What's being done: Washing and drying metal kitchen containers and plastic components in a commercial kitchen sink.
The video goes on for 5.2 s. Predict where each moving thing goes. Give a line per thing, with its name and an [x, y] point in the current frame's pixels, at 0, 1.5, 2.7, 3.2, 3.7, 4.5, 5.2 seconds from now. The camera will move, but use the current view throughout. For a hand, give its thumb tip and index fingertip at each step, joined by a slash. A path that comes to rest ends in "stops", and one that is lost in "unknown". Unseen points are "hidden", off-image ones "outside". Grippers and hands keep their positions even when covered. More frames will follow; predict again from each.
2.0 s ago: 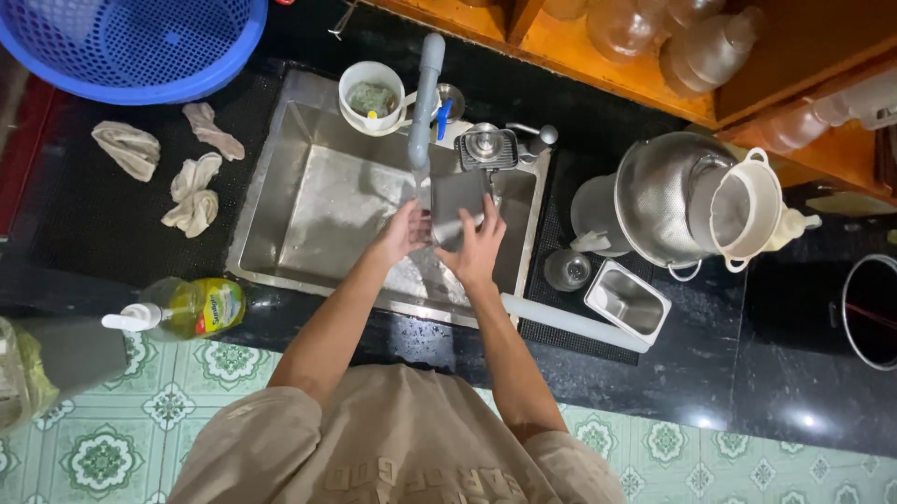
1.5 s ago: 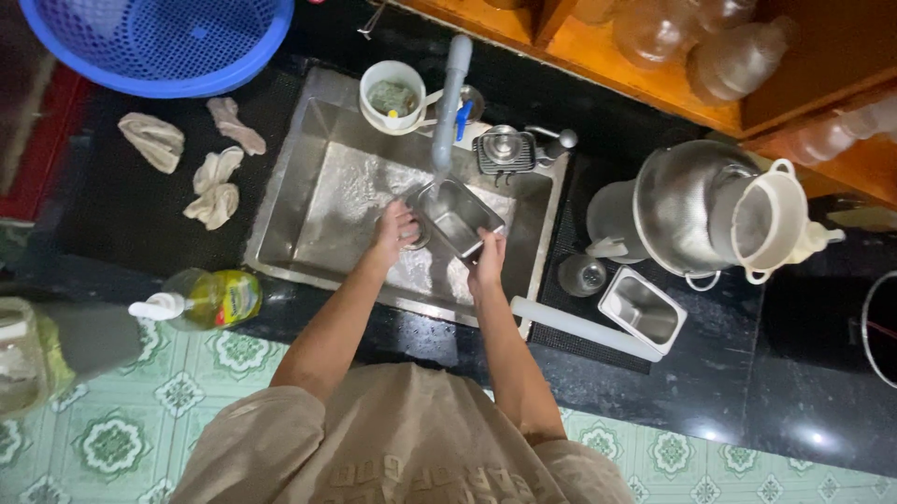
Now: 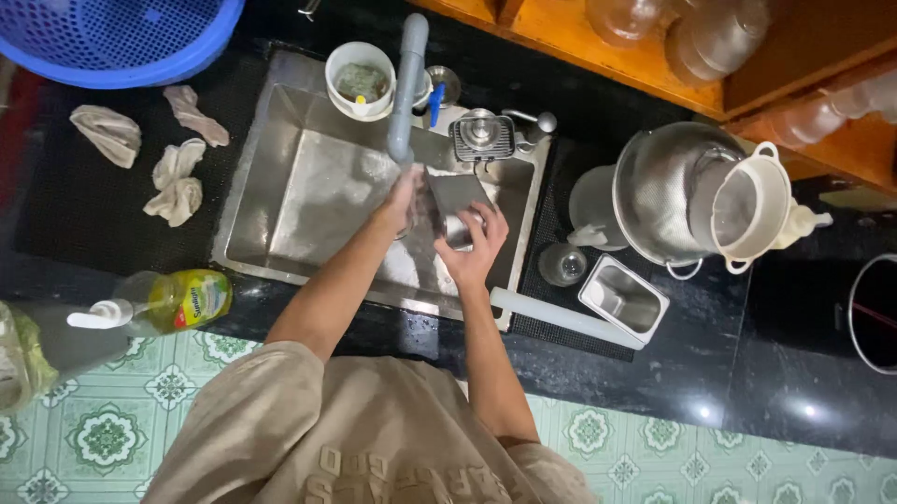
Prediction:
rectangular steel pan: [455, 207] [381, 196] [411, 211] [376, 192] [350, 177] [377, 179] [442, 203]
left hand: [416, 165]/[431, 176] [366, 204]/[342, 167] [408, 187]/[395, 159] [348, 181]/[334, 171] [378, 203]/[367, 157] [351, 165]/[328, 151] [411, 192]/[426, 195]
right hand: [441, 237]/[458, 215] [407, 209]/[385, 205] [442, 217]/[441, 215] [414, 197]/[413, 196] [400, 212]/[395, 213] [415, 191]/[397, 186] [464, 209]/[482, 192]

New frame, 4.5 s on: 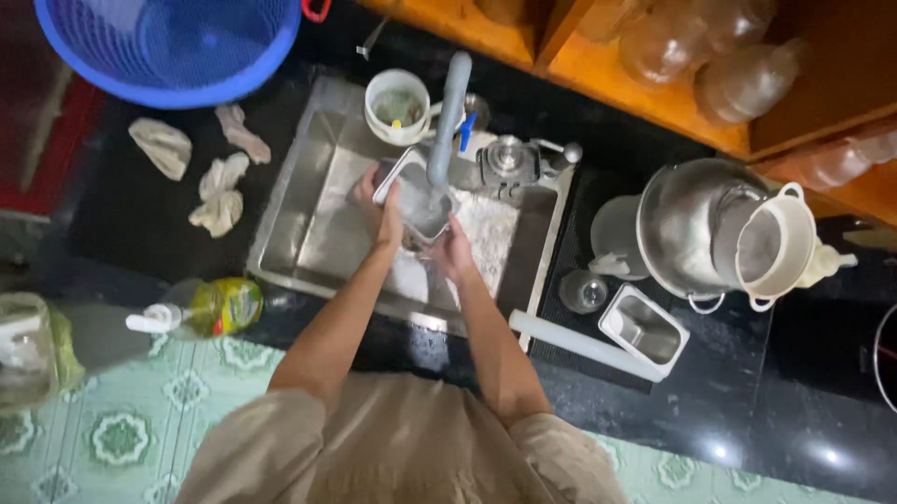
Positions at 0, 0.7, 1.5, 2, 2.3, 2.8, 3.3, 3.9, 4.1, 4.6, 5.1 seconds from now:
rectangular steel pan: [416, 197] [477, 225] [401, 222] [412, 217] [412, 229] [446, 248] [476, 254] [537, 268] [542, 277] [623, 346] [707, 399]
blue tap handle: [465, 130] [465, 130] [465, 130] [457, 132] [460, 155] [525, 143] stops
left hand: [396, 183]/[374, 167] [445, 212]/[458, 216] [357, 216]/[365, 212] [372, 213]/[366, 205] [367, 229]/[358, 219] [416, 241]/[425, 235] [438, 270]/[432, 274] [451, 269]/[449, 282] [480, 278]/[477, 277] [538, 311]/[541, 309] [634, 345]/[626, 337]
right hand: [451, 212]/[433, 205] [501, 235]/[520, 219] [425, 191]/[423, 181] [451, 132]/[453, 155] [467, 130]/[461, 166] [467, 255]/[483, 231] [461, 293]/[474, 254] [518, 298]/[550, 280] [551, 301]/[573, 287] [618, 387]/[610, 360] [699, 434]/[697, 418]

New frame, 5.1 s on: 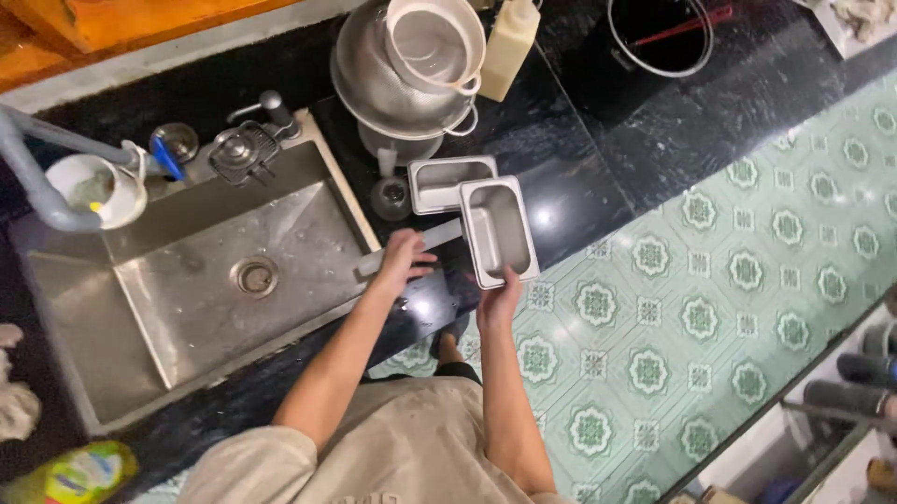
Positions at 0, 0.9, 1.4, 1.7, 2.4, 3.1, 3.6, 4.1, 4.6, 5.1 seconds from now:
rectangular steel pan: [498, 231] [520, 202] [358, 191] [314, 193] [317, 205] [282, 231] [365, 253] [494, 231] [621, 246] [664, 251]
rectangular steel pan: [448, 183] [459, 200] [231, 197] [209, 212] [218, 220] [203, 241] [256, 244] [415, 226] [552, 222] [622, 225]
left hand: [418, 236]/[416, 233] [448, 223]/[440, 230] [248, 243]/[241, 248] [199, 257]/[200, 261] [186, 256]/[162, 269] [198, 257]/[184, 235] [224, 251]/[207, 258] [407, 253]/[411, 255] [550, 252]/[556, 255] [617, 251]/[623, 258]
right hand: [508, 265]/[506, 252] [541, 238]/[534, 221] [381, 228]/[407, 192] [321, 252]/[311, 204] [318, 252]/[316, 209] [290, 265]/[286, 224] [385, 271]/[404, 245] [497, 270]/[489, 258] [603, 278]/[604, 267] [650, 270]/[644, 267]

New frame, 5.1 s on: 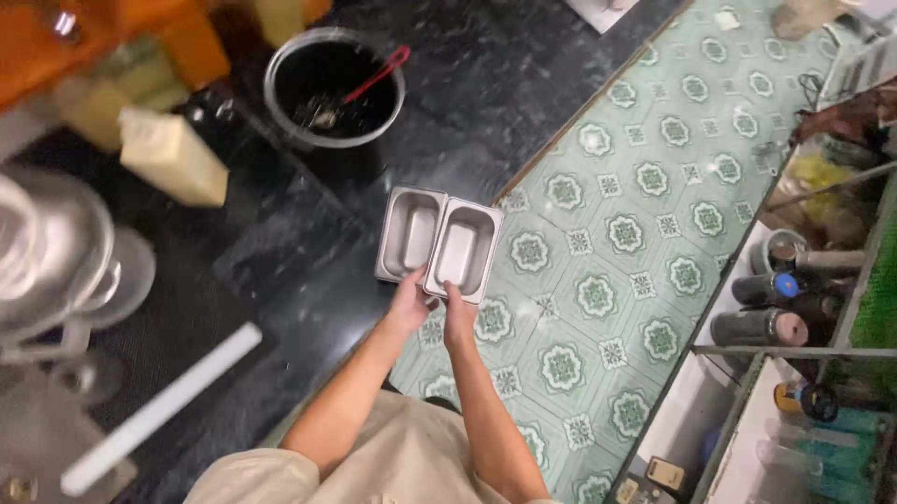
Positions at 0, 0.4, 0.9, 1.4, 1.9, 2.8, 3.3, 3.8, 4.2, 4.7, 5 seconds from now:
rectangular steel pan: [464, 249] [511, 185] [505, 126] [469, 87] [457, 38] outside outside outside outside outside outside
rectangular steel pan: [412, 234] [457, 179] [455, 125] [418, 79] [404, 33] outside [243, 10] [240, 32] [227, 6] outside outside
sliding steel lid: hidden hidden hidden [262, 188] [262, 188] [262, 188] [262, 188] [262, 188] [262, 188] [262, 188] [265, 129]
left hand: [422, 261]/[432, 265] [460, 216]/[472, 218] [459, 174]/[462, 180] [431, 134]/[442, 140] [419, 91]/[428, 93] [327, 39]/[337, 47] [285, 36]/[305, 46] [282, 62]/[304, 65] [293, 55]/[278, 53] [312, 48]/[285, 36] [307, 87]/[268, 101]
right hand: [451, 277]/[452, 271] [492, 222]/[511, 213] [492, 169]/[513, 166] [460, 140]/[471, 135] [458, 88]/[467, 82] [388, 14]/[390, 8] outside outside [316, 12]/[326, 11] [312, 35]/[290, 5] [351, 60]/[332, 29]

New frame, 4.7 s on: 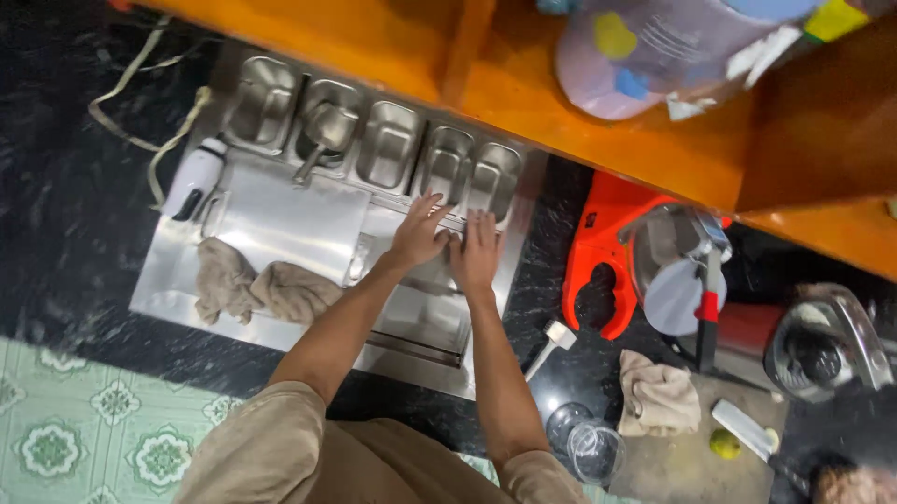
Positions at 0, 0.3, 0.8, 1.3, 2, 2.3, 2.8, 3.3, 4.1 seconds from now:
white corded hand mixer: [195, 179] [195, 179] [195, 179] hidden hidden hidden hidden [386, 227] [378, 222]
sliding steel lid: [285, 231] [340, 218] [410, 247] [426, 253] [403, 254] [406, 251] [456, 276] [478, 299] [447, 254]
left hand: [447, 232]/[448, 204] [406, 241]/[374, 210] [454, 265]/[433, 240] [361, 231]/[349, 219] [355, 221]/[345, 199] [351, 210]/[352, 209] [355, 210]/[359, 219] [379, 201]/[385, 215] [390, 230]/[390, 188]
right hand: [456, 235]/[474, 208] [449, 281]/[468, 257] [449, 295]/[461, 277] [438, 286]/[450, 269] [320, 256]/[326, 225] [325, 263]/[334, 245] [364, 270]/[380, 252] [376, 246]/[390, 238] [389, 198]/[379, 214]

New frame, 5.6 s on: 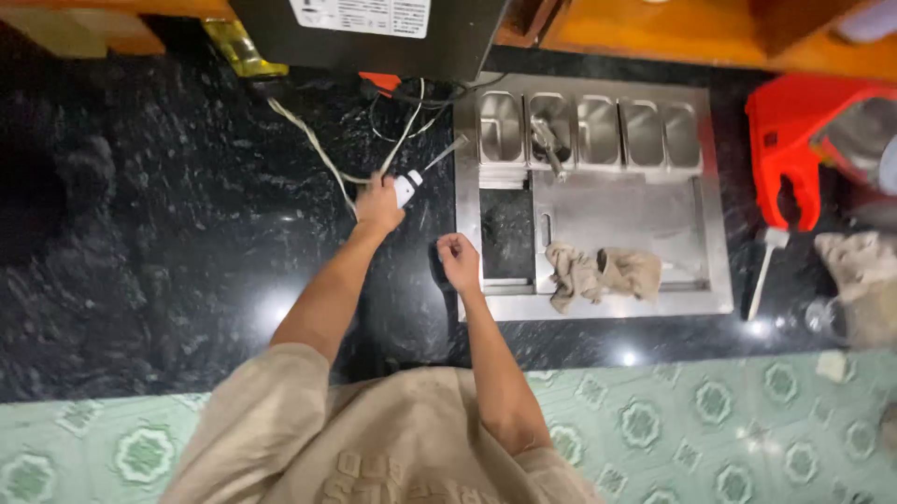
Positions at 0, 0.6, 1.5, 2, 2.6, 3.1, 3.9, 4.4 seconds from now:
white corded hand mixer: [401, 189] [422, 189] [482, 252] stops
sliding steel lid: [591, 230] [591, 230] [591, 230] [591, 230] [591, 230] [543, 359] [488, 412] [488, 412]
bunch of beige cloths: [603, 274] [603, 274] [603, 274] [560, 337] [523, 361] [504, 347] [414, 358] [395, 353]
left hand: [397, 207]/[393, 165] [430, 232]/[421, 209] [470, 276]/[469, 266] [472, 287]/[455, 267] [468, 309]/[456, 280] [473, 306]/[457, 282] [427, 310]/[415, 294] [438, 317]/[421, 300]
right hand: [440, 239]/[441, 238] [412, 254]/[419, 241] [477, 281]/[486, 261] [508, 297]/[517, 278] [477, 323]/[513, 291] [475, 326]/[487, 287] [439, 330]/[440, 301] [439, 308]/[430, 284]

